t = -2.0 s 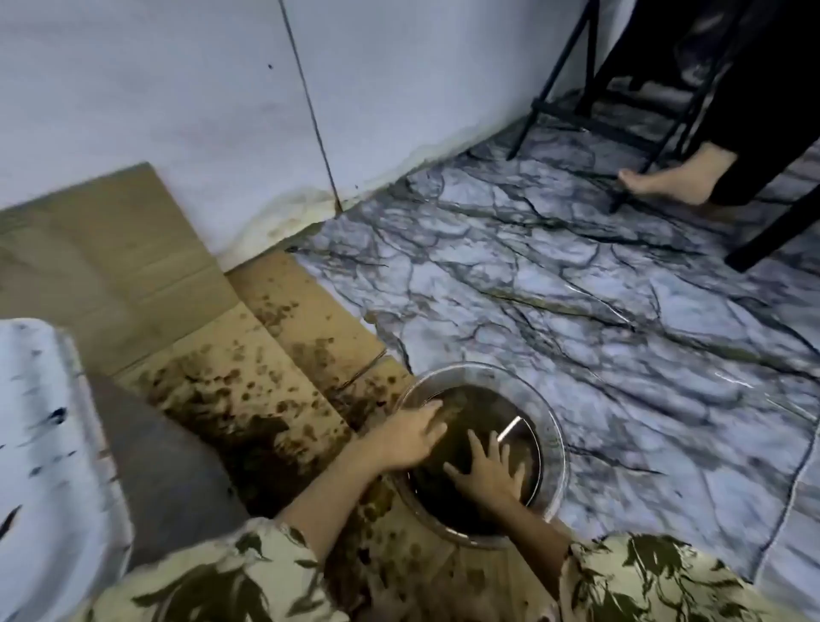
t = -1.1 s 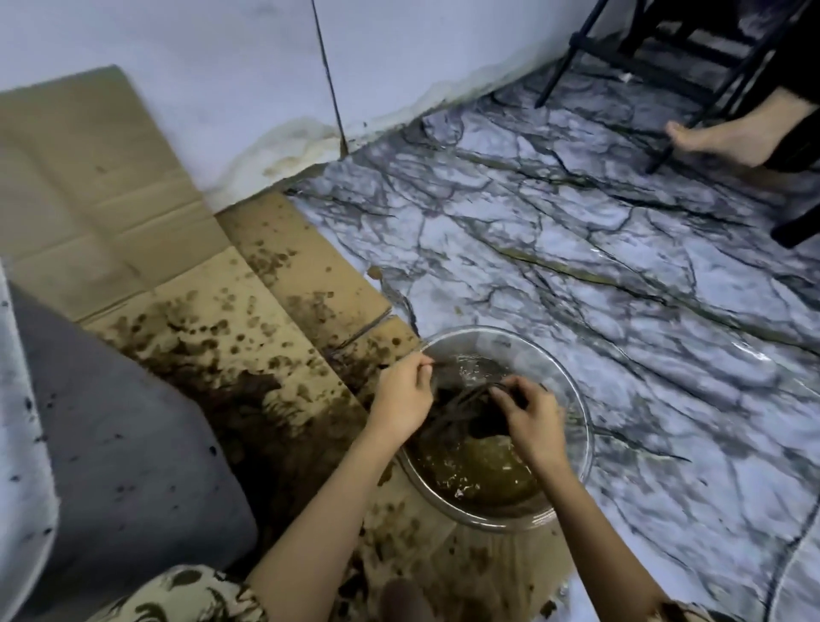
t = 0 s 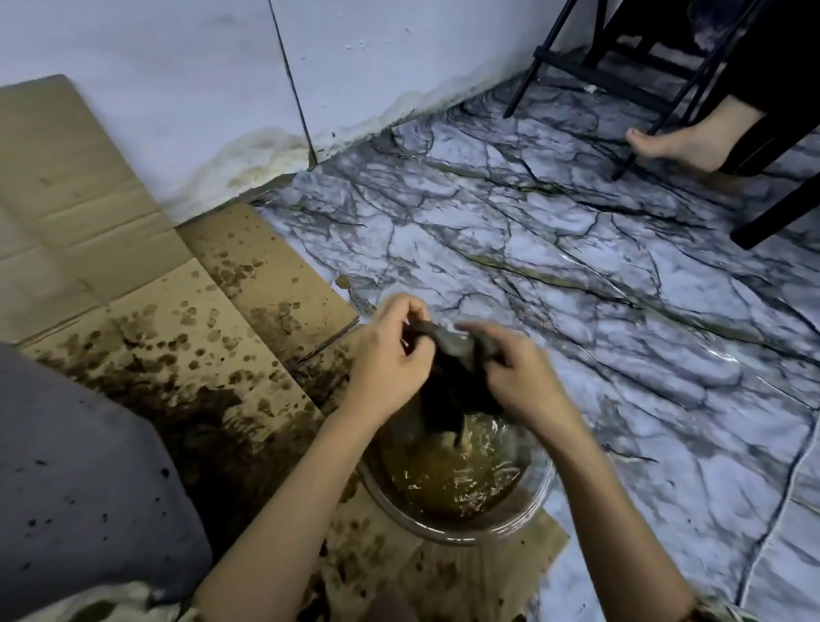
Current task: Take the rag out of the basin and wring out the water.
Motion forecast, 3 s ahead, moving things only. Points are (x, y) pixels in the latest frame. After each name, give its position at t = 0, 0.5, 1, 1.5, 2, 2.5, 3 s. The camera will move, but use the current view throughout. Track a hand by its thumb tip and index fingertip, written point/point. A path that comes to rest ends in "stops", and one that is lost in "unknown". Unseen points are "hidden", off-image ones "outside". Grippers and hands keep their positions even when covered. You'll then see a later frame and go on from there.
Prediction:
gray-brown rag: (451, 372) (435, 434) (476, 360) (427, 450) (446, 387) (432, 419) (454, 399)
left hand: (430, 342)/(435, 325) (424, 464)/(417, 397) (439, 308)/(443, 301) (416, 450)/(414, 442) (433, 351)/(438, 352) (439, 455)/(429, 379) (442, 388)/(451, 359)
right hand: (486, 366)/(450, 325) (446, 424)/(431, 417) (516, 319)/(497, 287) (431, 455)/(428, 415) (466, 345)/(465, 352) (435, 388)/(428, 407) (488, 407)/(466, 404)

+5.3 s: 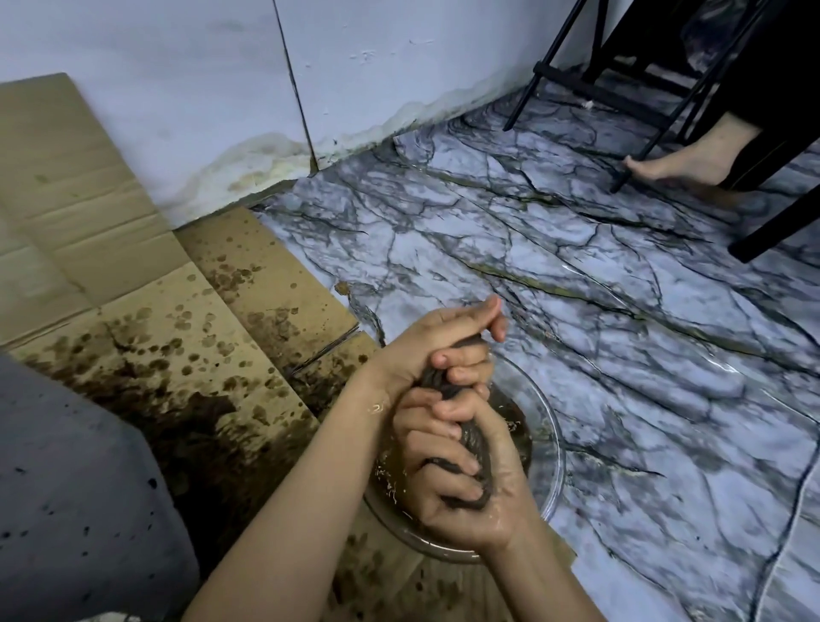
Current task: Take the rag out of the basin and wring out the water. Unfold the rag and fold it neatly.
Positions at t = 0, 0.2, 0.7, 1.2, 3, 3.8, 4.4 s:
gray-brown rag: (461, 423) (455, 416) (444, 409) hidden (270, 254) hidden hidden
left hand: (500, 307)/(502, 343) (504, 349)/(501, 377) (464, 334)/(462, 360) (429, 398)/(482, 384) (239, 86)/(243, 180) unknown

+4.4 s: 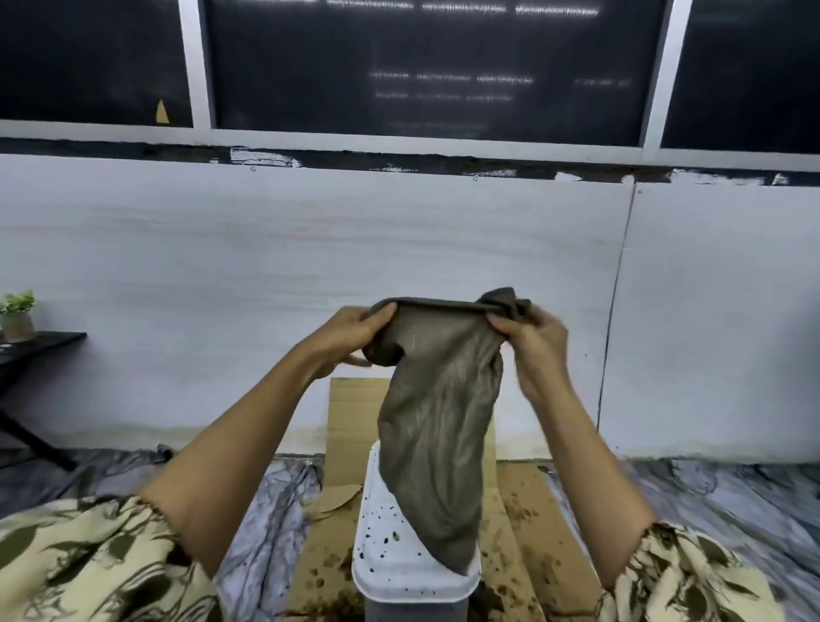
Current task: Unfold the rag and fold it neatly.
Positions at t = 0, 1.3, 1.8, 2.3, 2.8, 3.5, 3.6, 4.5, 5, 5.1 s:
gray-brown rag: (439, 410) (414, 451) (431, 464) (441, 444) (445, 451) (455, 435) (446, 440) (427, 477) (407, 504) (412, 501)
left hand: (396, 306)/(394, 334) (335, 368)/(309, 343) (337, 432)/(344, 419) (346, 397)/(351, 397) (442, 368)/(443, 370) (431, 355)/(456, 358) (421, 357)/(438, 366) (385, 483)/(397, 464) (388, 482)/(388, 459) (388, 483)/(395, 468)
right hand: (480, 325)/(484, 317) (511, 397)/(517, 403) (508, 448)/(502, 424) (534, 414)/(540, 414) (481, 383)/(475, 387) (481, 411)/(492, 408) (480, 400)/(495, 400) (472, 484)/(464, 476) (414, 504)/(409, 485) (405, 530)/(396, 502)

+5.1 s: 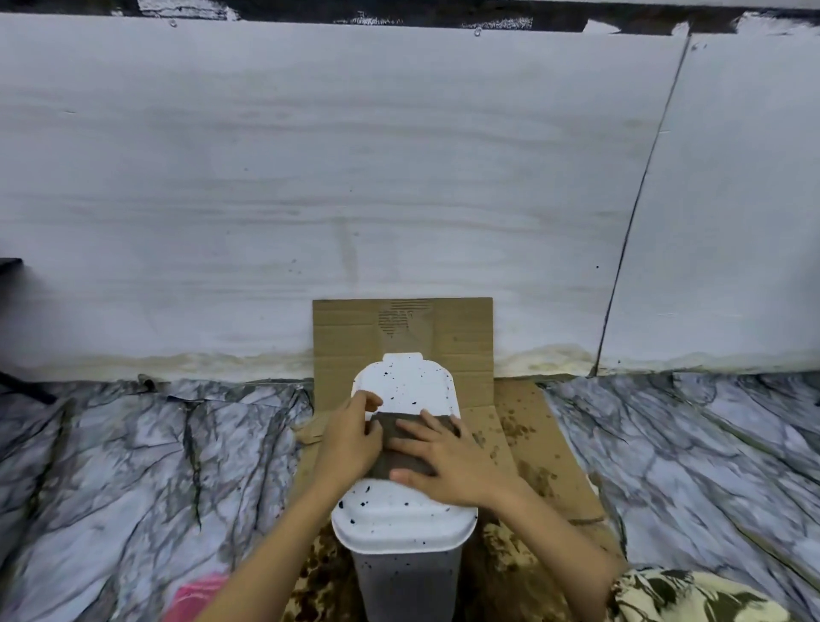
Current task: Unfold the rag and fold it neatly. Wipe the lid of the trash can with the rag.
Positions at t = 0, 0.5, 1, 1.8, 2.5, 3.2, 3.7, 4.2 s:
gray-brown rag: (400, 444) (413, 361) (437, 455) (399, 391) (428, 364) (436, 367) (456, 436) (388, 381)
left hand: (372, 424)/(380, 407) (379, 415)/(388, 405) (377, 420)/(381, 414) (365, 410)/(368, 405) (363, 408)/(369, 417) (363, 409)/(368, 418) (352, 411)/(348, 405) (335, 412)/(325, 394)
right hand: (391, 478)/(382, 444) (414, 362)/(418, 348) (442, 468)/(447, 438) (400, 397)/(400, 372) (435, 363)/(431, 367) (437, 367)/(436, 370) (455, 438)/(472, 431) (369, 382)/(376, 362)

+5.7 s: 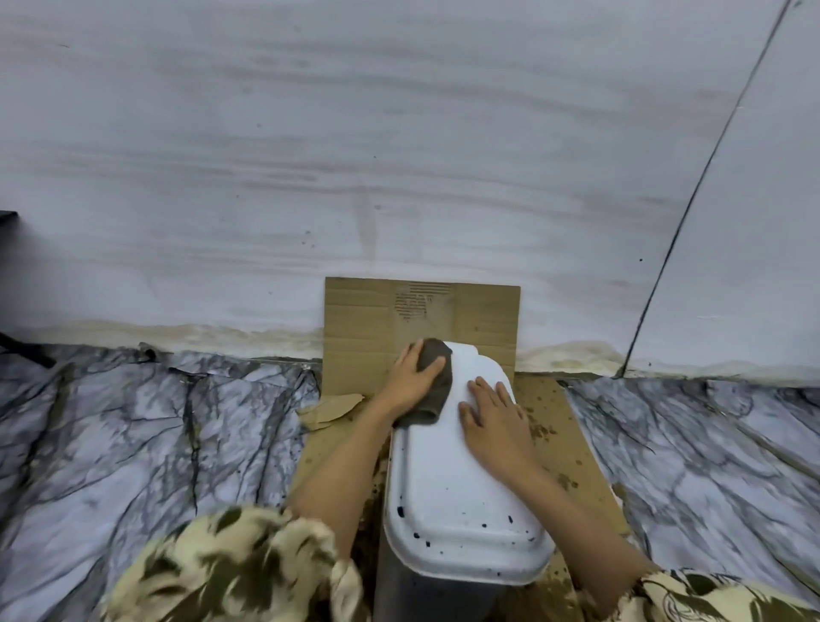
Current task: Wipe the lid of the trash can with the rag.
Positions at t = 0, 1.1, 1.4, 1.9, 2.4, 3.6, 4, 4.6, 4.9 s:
gray-brown rag: (428, 382) (436, 379) (460, 433) (471, 379) (469, 464) (470, 368) (480, 409) (463, 375) (488, 432)
gray trash can with white lid: (455, 485) (474, 486) (492, 490) (503, 483) (508, 487) (514, 480) (515, 485) stops
left hand: (443, 358)/(423, 342) (427, 362)/(421, 357) (479, 405)/(461, 376) (461, 349)/(463, 355) (473, 449)/(479, 409) (470, 356)/(493, 351) (482, 418)/(505, 394) (479, 363)/(493, 352) (498, 433)/(510, 396)
right hand: (462, 404)/(469, 381) (480, 408)/(475, 385) (496, 405)/(490, 385) (511, 403)/(503, 385) (520, 406)/(511, 387) (542, 404)/(532, 386) (539, 407)/(529, 390) (527, 405)/(520, 386) (529, 407)/(518, 387)

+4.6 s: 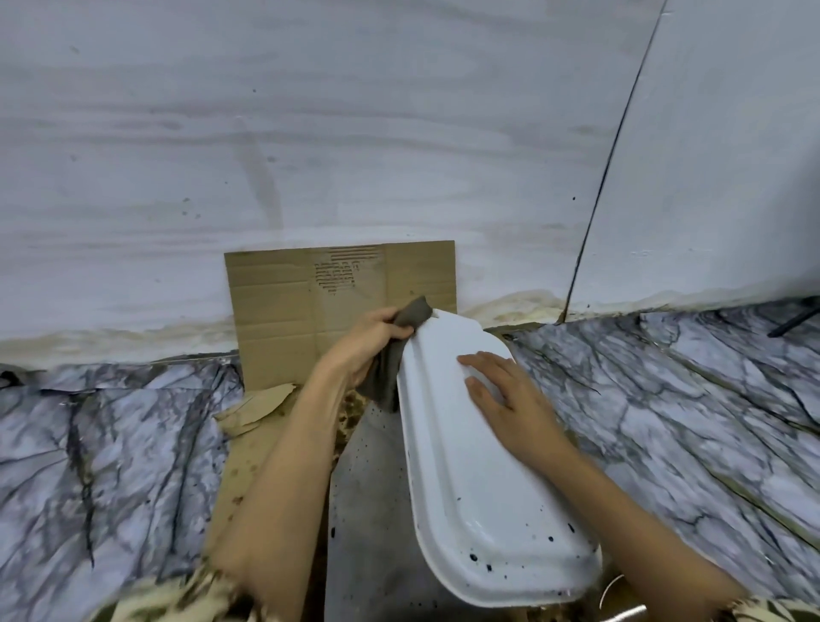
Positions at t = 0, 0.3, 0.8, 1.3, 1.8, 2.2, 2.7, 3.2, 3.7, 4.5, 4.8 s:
gray-brown rag: (392, 354) (421, 427) (399, 335) (402, 397) (396, 338) (392, 510) (363, 487) outside (356, 507) (382, 483) outside
gray trash can with white lid: (459, 475) (464, 478) (460, 476) (458, 476) (453, 478) (445, 487) (427, 503) (451, 499) (421, 509) (437, 512) (445, 510)
left hand: (409, 337)/(425, 321) (433, 427)/(444, 377) (430, 319)/(440, 320) (381, 400)/(422, 368) (422, 324)/(438, 319) (387, 510)/(422, 447) (364, 457)/(375, 406) outside/(420, 565) (348, 503)/(389, 467) (389, 466)/(395, 427) (408, 614)/(430, 569)
right hand: (468, 381)/(459, 358) (470, 382)/(457, 360) (476, 380)/(462, 357) (468, 383)/(454, 361) (468, 381)/(455, 357) (455, 386)/(447, 364) (444, 422)/(448, 380) (467, 422)/(466, 383) (427, 426)/(434, 385) (451, 428)/(459, 388) (449, 433)/(454, 390)

